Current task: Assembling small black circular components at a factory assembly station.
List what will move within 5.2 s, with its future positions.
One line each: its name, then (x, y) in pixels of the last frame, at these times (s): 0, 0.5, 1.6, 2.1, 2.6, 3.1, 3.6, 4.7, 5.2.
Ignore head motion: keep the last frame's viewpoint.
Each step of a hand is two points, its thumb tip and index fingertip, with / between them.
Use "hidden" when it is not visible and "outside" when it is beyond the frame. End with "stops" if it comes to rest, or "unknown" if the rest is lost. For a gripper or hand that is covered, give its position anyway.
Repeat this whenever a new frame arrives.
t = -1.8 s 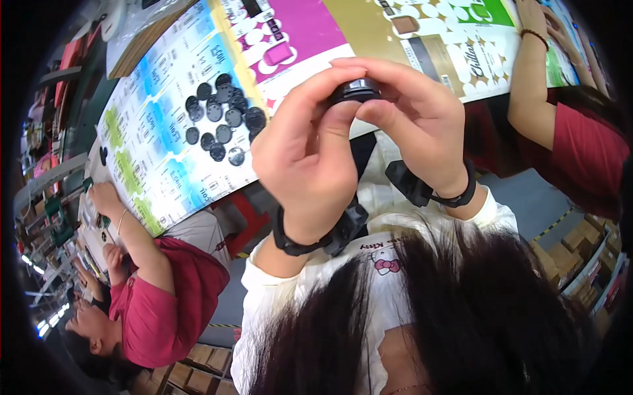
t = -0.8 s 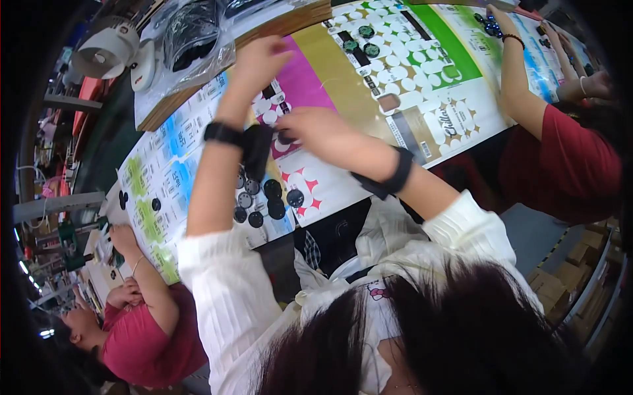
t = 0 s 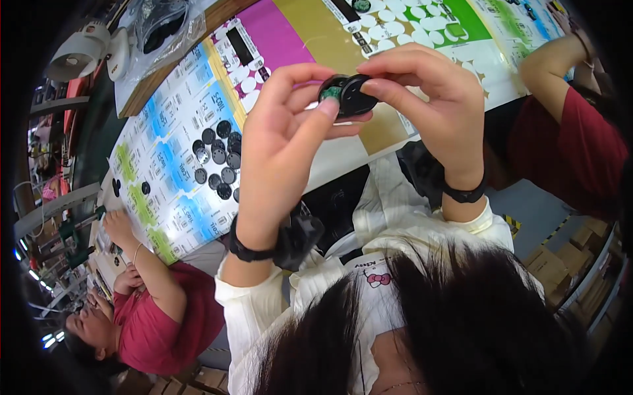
black round cover: (359, 94) (343, 136) (346, 157) (313, 150) (143, 185) (137, 191) (137, 191) hidden hidden
black housing with green circuit board: (334, 94) (322, 134) (328, 147) (316, 152) (144, 186) (137, 193) (137, 193) hidden hidden
black round cover: hidden hidden hidden hidden hidden hidden (365, 86) (352, 139) (348, 158)
black housing with green circuit board: (361, 5) (361, 5) (361, 5) (361, 5) (361, 5) (361, 5) (374, 15) (322, 154) (317, 174)
left hand: (331, 96)/(331, 63) (311, 141)/(308, 90) (327, 178)/(316, 96) (323, 150)/(313, 123) (150, 176)/(147, 165) (226, 46)/(220, 35) (375, 18)/(358, 11) (315, 151)/(308, 115) (293, 170)/(302, 111)
right hand: (378, 85)/(368, 62) (359, 158)/(347, 96) (370, 174)/(358, 122) (338, 158)/(324, 120) (239, 159)/(229, 143) (248, 143)/(248, 141) (368, 75)/(365, 72) (362, 147)/(350, 113) (358, 178)/(346, 128)

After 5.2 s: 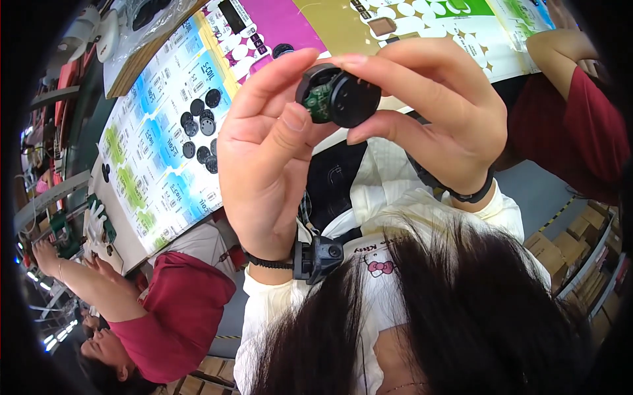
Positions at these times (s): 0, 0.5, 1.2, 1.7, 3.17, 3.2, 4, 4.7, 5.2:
black round cover: (354, 99) (349, 88) (334, 76) (230, 106) hidden hidden hidden hidden hidden
black housing with green circuit board: (319, 95) (327, 81) (318, 76) (227, 110) hidden hidden hidden hidden hidden
black round cover: hidden hidden hidden hidden outside outside outside (284, 48) (271, 53)
black housing with green circuit board: hidden hidden hidden hidden outside outside outside (263, 48) (247, 55)
right hand: (364, 127)/(353, 59) (356, 113)/(337, 48) (359, 95)/(340, 53) (261, 95)/(248, 80) (413, 18)/outside (407, 17)/outside (342, 97)/(320, 22) (353, 126)/(323, 48) (356, 135)/(323, 49)

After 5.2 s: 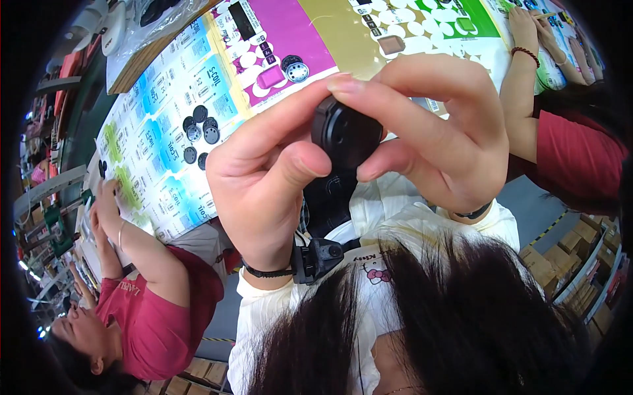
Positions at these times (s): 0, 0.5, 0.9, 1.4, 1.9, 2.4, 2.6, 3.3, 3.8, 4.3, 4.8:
black round cover: (353, 133) (362, 132) (349, 133) (333, 117) (297, 90) (137, 157) (132, 169) stops
black housing with green circuit board: (326, 126) (336, 128) (325, 129) (321, 120) (297, 96) (137, 159) (132, 170) stops
black round cover: hidden hidden hidden hidden hidden (280, 133) (280, 133) (276, 125) (273, 137) (264, 131) (278, 126)
black housing with green circuit board: hidden hidden hidden hidden outside outside (293, 24) (224, 198) (161, 215) (156, 226) (191, 198)
left hand: (318, 161)/(315, 78) (325, 155)/(331, 80) (320, 156)/(331, 81) (344, 132)/(328, 88) (281, 103)/(283, 83) (140, 164)/(133, 161) (172, 144)/(168, 129) (239, 170)/(244, 163) (229, 167)/(220, 135) (213, 171)/(191, 135) (205, 181)/(214, 116)
right hand: (370, 165)/(354, 87) (369, 161)/(367, 89) (365, 156)/(362, 92) (362, 130)/(353, 91) (314, 101)/(299, 82) outside (339, 32)/(322, 8) (277, 131)/(262, 130) (258, 140)/(238, 130) (267, 161)/(218, 123) (286, 159)/(235, 116)

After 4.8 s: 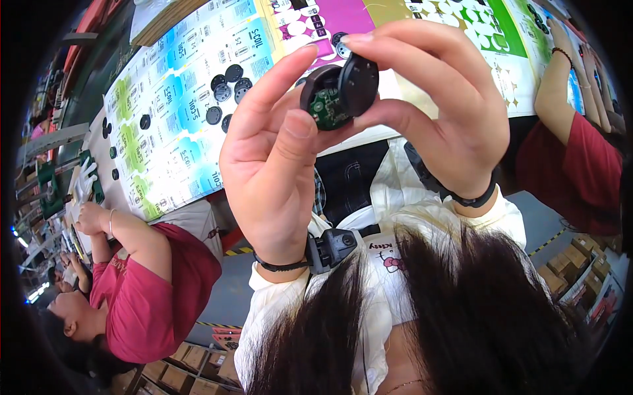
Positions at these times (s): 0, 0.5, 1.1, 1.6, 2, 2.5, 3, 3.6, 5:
black round cover: (359, 84) (347, 110) (344, 107) (340, 101) (338, 107) (280, 104) (204, 120) (155, 137) (155, 137)
black housing with green circuit board: (325, 99) (332, 107) (333, 102) (330, 103) (343, 109) (280, 104) (144, 148) (155, 138) (155, 138)
black round cover: (346, 49) (346, 49) (346, 49) (346, 49) (346, 49) (346, 49) (330, 50) (502, 119) (440, 76)
black housing with green circuit board: hidden hidden hidden hidden hidden outside outside outside (403, 90)
left hand: (287, 111)/(296, 52) (303, 131)/(302, 60) (301, 119)/(305, 64) (323, 107)/(317, 70) (326, 113)/(324, 80) (262, 106)/(266, 85) (161, 145)/(152, 127) outside (390, 92)/(389, 55)
right hand: (370, 117)/(353, 47) (373, 129)/(338, 75) (365, 127)/(327, 73) (369, 123)/(332, 76) (351, 118)/(331, 86) (306, 93)/(292, 77) (351, 61)/(336, 43) (501, 118)/(502, 105) (426, 102)/(437, 48)

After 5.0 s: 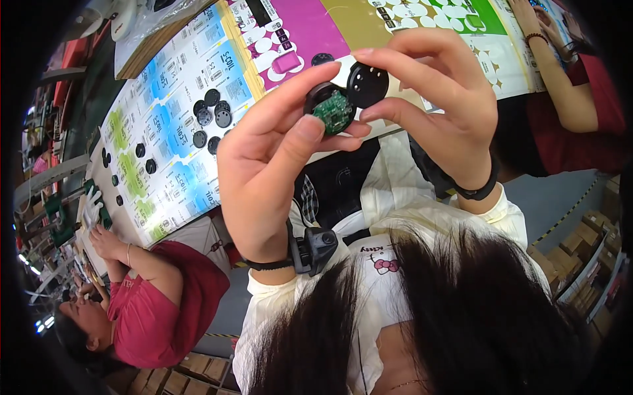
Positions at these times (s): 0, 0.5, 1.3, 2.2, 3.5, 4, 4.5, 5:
black round cover: (367, 84) (328, 126) (284, 128) hidden (156, 155) stops
black housing with green circuit board: (329, 109) (311, 119) (283, 135) (152, 150) (156, 156) stops
black round cover: (322, 61) (322, 61) (322, 61) (322, 61) (381, 58) (362, 73) (343, 126) (349, 140)
black housing with green circuit board: hidden hidden (342, 2) (342, 2) (355, 81) (339, 104) (323, 120) (329, 135)
left hand: (318, 112)/(323, 71) (314, 145)/(306, 73) (315, 124)/(302, 97) (169, 149)/(158, 132) (361, 88)/(353, 63) (338, 101)/(337, 69) (321, 151)/(329, 68) (323, 163)/(337, 85)
right hand: (374, 108)/(364, 53) (348, 157)/(325, 95) (328, 131)/(307, 94) (332, 66)/(317, 47) (381, 88)/(377, 31) (370, 104)/(357, 39) (368, 180)/(333, 95) (364, 183)/(331, 107)

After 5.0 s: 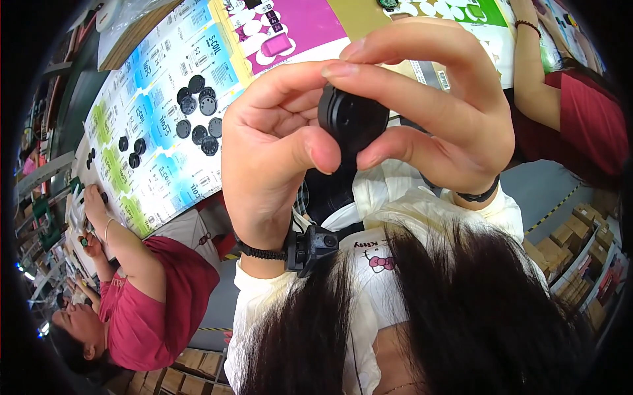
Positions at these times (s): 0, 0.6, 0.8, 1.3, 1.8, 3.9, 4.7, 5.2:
black round cover: (359, 118) (301, 111) (277, 111) (137, 150) (143, 162) (143, 162) hidden hidden
black housing with green circuit board: (333, 113) (301, 119) (277, 116) (137, 152) (142, 163) (142, 163) hidden hidden
black round cover: (260, 89) (260, 89) (260, 89) (262, 90) (417, 62) (363, 67) (130, 158) (130, 147)
black housing with green circuit board: (383, 1) (383, 1) (383, 1) (383, 1) outside (342, 66) (130, 160) (130, 148)
black round cover: (255, 140) (255, 140) (255, 140) (255, 140) hidden hidden (253, 139) (272, 110)
left hand: (328, 146)/(335, 63) (301, 117)/(305, 102) (269, 123)/(272, 109) (150, 150)/(139, 135) (377, 5)/outside (338, 80)/(345, 48) (137, 157)/(131, 144) outside
right hand: (369, 172)/(333, 82) (321, 127)/(300, 91) (294, 123)/(277, 97) (269, 89)/(247, 83) (420, 63)/(412, 46) (367, 97)/(353, 43) (266, 139)/(245, 125) (278, 114)/(271, 104)

